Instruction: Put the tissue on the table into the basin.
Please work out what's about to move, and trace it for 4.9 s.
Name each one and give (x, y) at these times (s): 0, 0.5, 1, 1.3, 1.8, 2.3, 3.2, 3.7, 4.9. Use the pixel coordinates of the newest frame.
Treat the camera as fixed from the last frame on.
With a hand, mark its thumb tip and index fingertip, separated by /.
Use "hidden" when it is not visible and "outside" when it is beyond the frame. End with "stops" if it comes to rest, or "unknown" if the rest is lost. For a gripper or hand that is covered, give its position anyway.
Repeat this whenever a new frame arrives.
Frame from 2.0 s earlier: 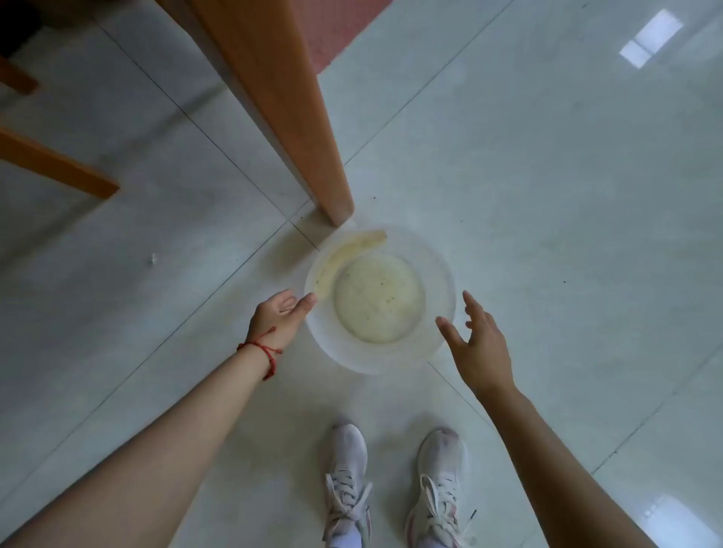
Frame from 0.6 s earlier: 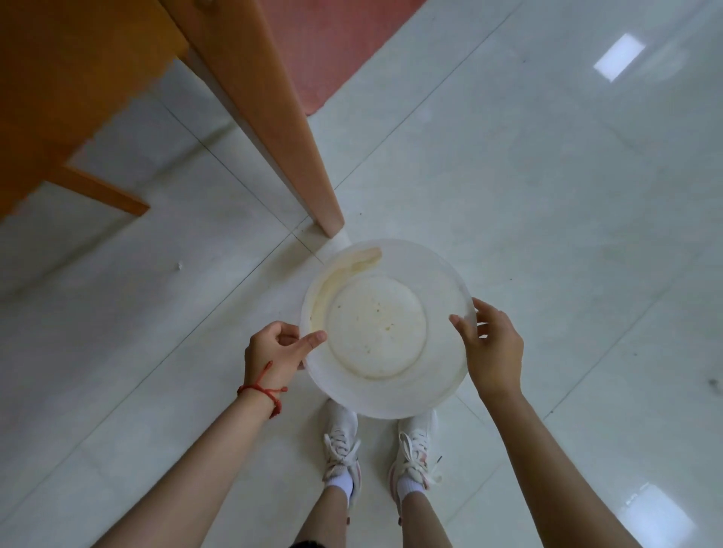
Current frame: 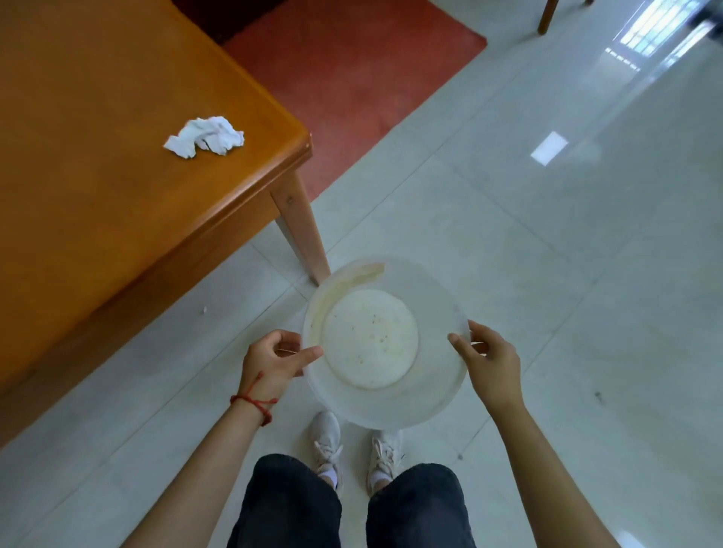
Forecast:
translucent plastic basin: (384, 341) (362, 380) (383, 361) (380, 348) (301, 322) (291, 298) (293, 286) (311, 289) (581, 144)
crumpled white tissue: (204, 136) (204, 136) (204, 136) (204, 136) (204, 136) (204, 136) (223, 187) (300, 264) (585, 120)
left hand: (325, 349)/(307, 342) (271, 385)/(252, 383) (291, 407)/(274, 406) (301, 419)/(283, 419) (234, 404)/(224, 408) (246, 377)/(235, 385) (255, 362)/(244, 370) (258, 359)/(245, 364) (507, 159)/(485, 170)
right hand: (453, 333)/(459, 319) (454, 359)/(460, 339) (465, 302)/(465, 281) (450, 270)/(445, 250) (347, 202)/(347, 179) (243, 122)/(239, 98) (236, 188)/(212, 179) (316, 237)/(297, 198) (671, 104)/(656, 94)

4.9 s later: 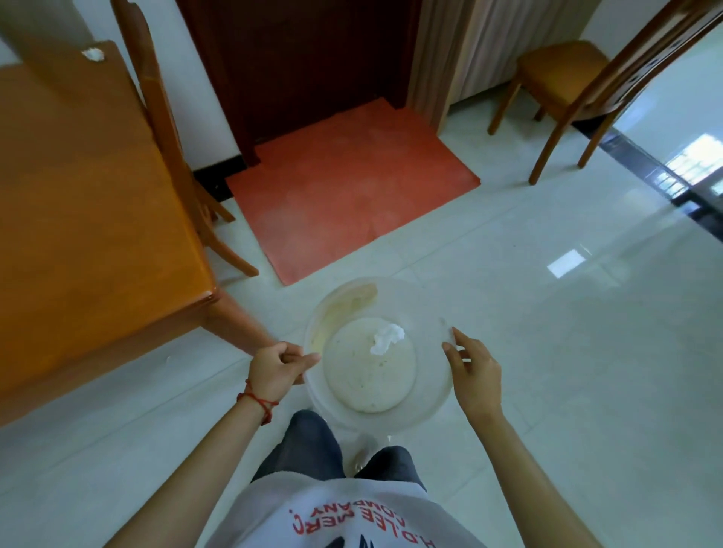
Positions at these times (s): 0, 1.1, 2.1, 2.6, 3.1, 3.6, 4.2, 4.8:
translucent plastic basin: (378, 356) (383, 163) (312, 53) (268, 29) (237, 7) (199, 6) (184, 2) (183, 14)
crumpled white tissue: (386, 338) (386, 158) (311, 45) (264, 22) (231, 2) (191, 2) (174, 0) (174, 13)
left hand: (319, 355)/(306, 356) (333, 151)/(330, 164) (272, 45)/(273, 72) (233, 41)/(238, 52) (211, 22)/(215, 33) (176, 14)/(186, 33) (183, 12)/(191, 23) (187, 26)/(193, 37)
right hand: (447, 344)/(450, 329) (432, 140)/(429, 140) (345, 33)/(339, 30) outside/(278, 1) outside outside outside outside

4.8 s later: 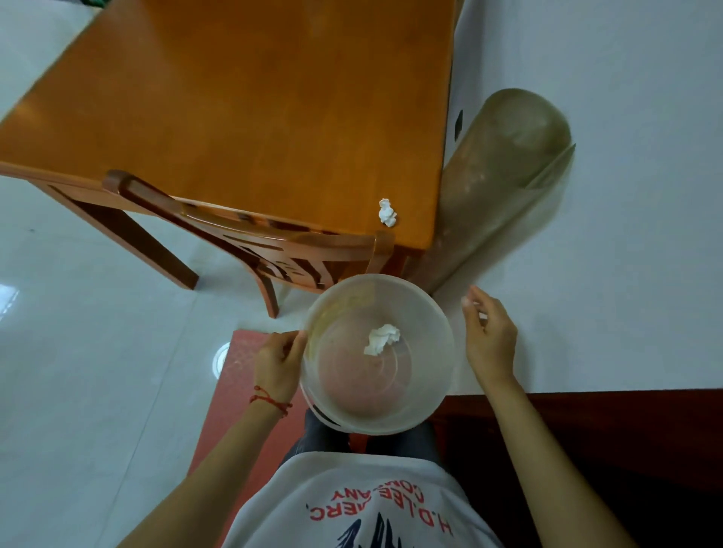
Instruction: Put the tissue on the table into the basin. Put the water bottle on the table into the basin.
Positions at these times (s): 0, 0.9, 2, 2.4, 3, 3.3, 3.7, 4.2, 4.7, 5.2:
translucent plastic basin: (376, 354) (376, 344) (359, 352) (327, 389) (199, 464) (45, 486) outside outside outside outside
crumpled white tissue: (382, 339) (380, 323) (368, 338) (333, 372) (199, 443) (41, 474) outside outside outside outside
small crumpled white tissue: (387, 212) (384, 214) (369, 359) (284, 394) (152, 510) outside outside outside outside outside
left hand: (305, 329)/(310, 336) (298, 334)/(299, 333) (282, 340)/(290, 348) (243, 393)/(250, 416) (94, 523)/(112, 519) outside outside outside outside outside
right hand: (465, 299)/(469, 284) (378, 221)/(373, 201) (387, 323)/(402, 286) (390, 336)/(392, 315) (250, 378)/(250, 366) (105, 388)/(108, 375) outside outside outside outside

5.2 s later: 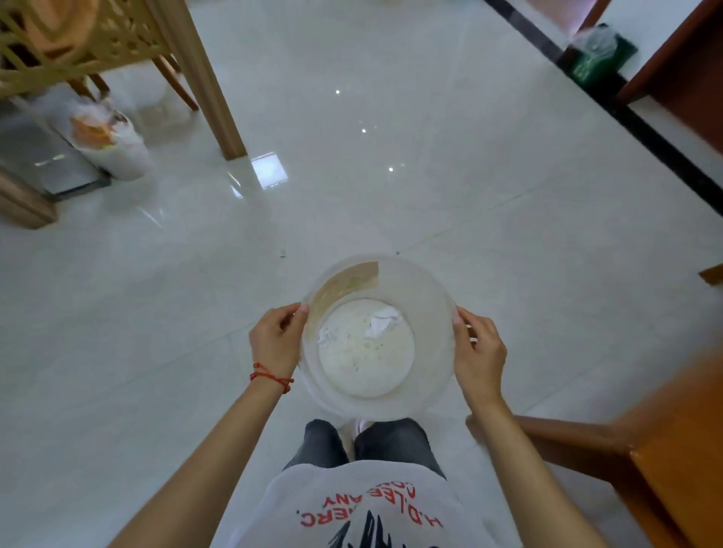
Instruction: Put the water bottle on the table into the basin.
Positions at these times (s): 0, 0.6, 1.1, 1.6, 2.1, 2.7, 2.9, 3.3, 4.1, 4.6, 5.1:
translucent plastic basin: (377, 338) (478, 254) (566, 193) (646, 152) outside outside outside outside outside outside outside
crumpled white tissue: (382, 323) (489, 243) (579, 189) (659, 150) outside outside outside outside outside outside outside
small crumpled white tissue: (328, 333) (440, 234) (538, 168) (621, 127) outside outside outside outside outside outside outside
left hand: (303, 303)/(305, 303) (433, 199)/(431, 206) (542, 135)/(539, 145) (626, 99)/(619, 109) outside outside outside outside outside outside outside
right hand: (458, 316)/(456, 305) (557, 265)/(554, 260) (636, 223)/(636, 223) (718, 180)/(716, 185) outside outside outside outside outside outside outside

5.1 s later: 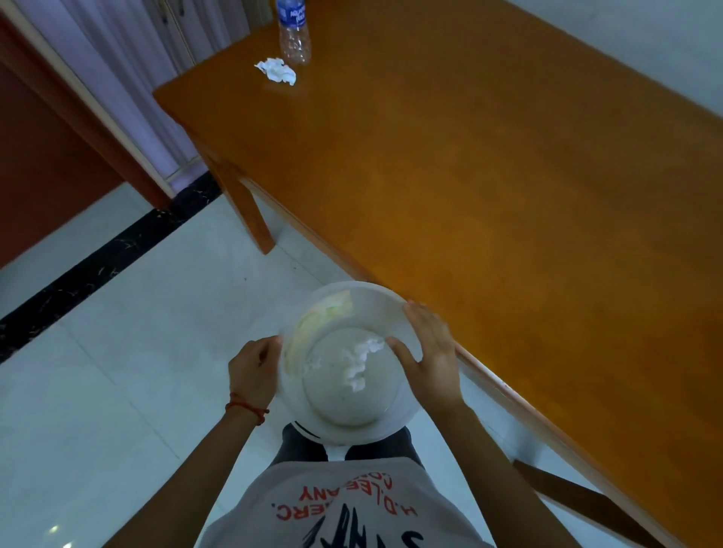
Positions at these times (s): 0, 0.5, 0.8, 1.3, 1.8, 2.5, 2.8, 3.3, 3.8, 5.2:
translucent plastic basin: (354, 364) (284, 365) (195, 369) (23, 342) outside outside outside (30, 46) (104, 23) (181, 21)
crumpled white tissue: (369, 347) (295, 339) (198, 345) (23, 316) outside outside outside (45, 37) (120, 17) (194, 26)
small crumpled white tissue: (312, 364) (239, 384) (147, 399) outside outside outside outside outside (82, 9) (181, 4)
long twisted white tissue: (355, 368) (287, 365) (199, 372) (31, 346) outside outside outside (39, 55) (113, 31) (188, 32)
left hand: (277, 336)/(279, 361) (190, 368)/(206, 381) (92, 390)/(114, 400) outside outside outside outside outside/(3, 27) outside outside
right hand: (389, 333)/(403, 304) (344, 313)/(336, 304) (256, 308)/(257, 297) (85, 276)/(90, 266) (31, 171)/(38, 166) outside/(13, 83) outside/(14, 65) (81, 42)/(92, 48) (148, 30)/(159, 35) (229, 35)/(246, 48)

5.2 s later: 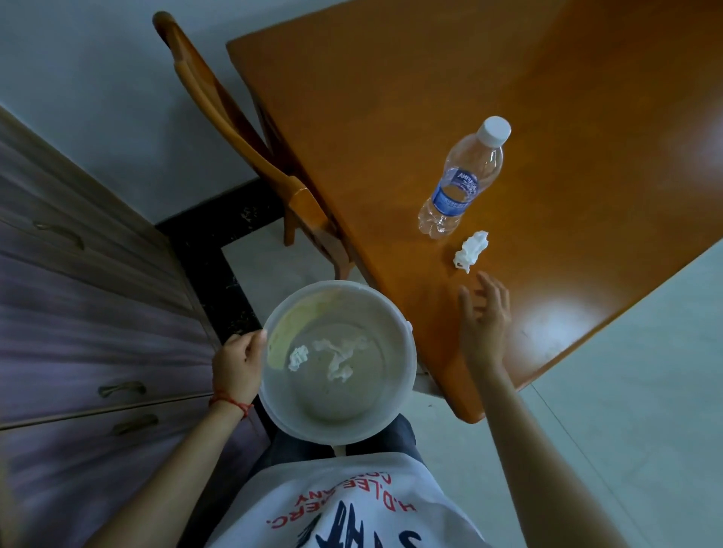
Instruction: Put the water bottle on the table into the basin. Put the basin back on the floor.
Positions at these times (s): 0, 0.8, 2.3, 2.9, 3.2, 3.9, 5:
translucent plastic basin: (337, 363) (338, 365) (338, 371) (336, 374) (339, 375) (315, 396) (361, 506)
crumpled white tissue: (355, 345) (357, 347) (357, 350) hidden hidden (334, 369) (383, 474)
small crumpled white tissue: (297, 358) (300, 360) (297, 368) (296, 373) (295, 378) (270, 402) (316, 522)
crumpled white tissue: (471, 251) (459, 271) (367, 385) (367, 390) (367, 399) (344, 409) (398, 521)
clear water bottle with blue label: (459, 188) (459, 188) (455, 188) (334, 334) (332, 372) (316, 385) (349, 475)
left hand: (262, 330)/(264, 355) (260, 336)/(261, 361) (260, 345)/(263, 368) (261, 349)/(264, 373) (259, 357)/(265, 380) (231, 380)/(232, 407) (268, 497)/(273, 538)
right hand: (459, 285)/(475, 271) (454, 270)/(456, 256) (447, 168)/(498, 137) (319, 317)/(335, 279) (316, 344)/(333, 304) (382, 349)/(387, 335) (431, 454)/(424, 442)

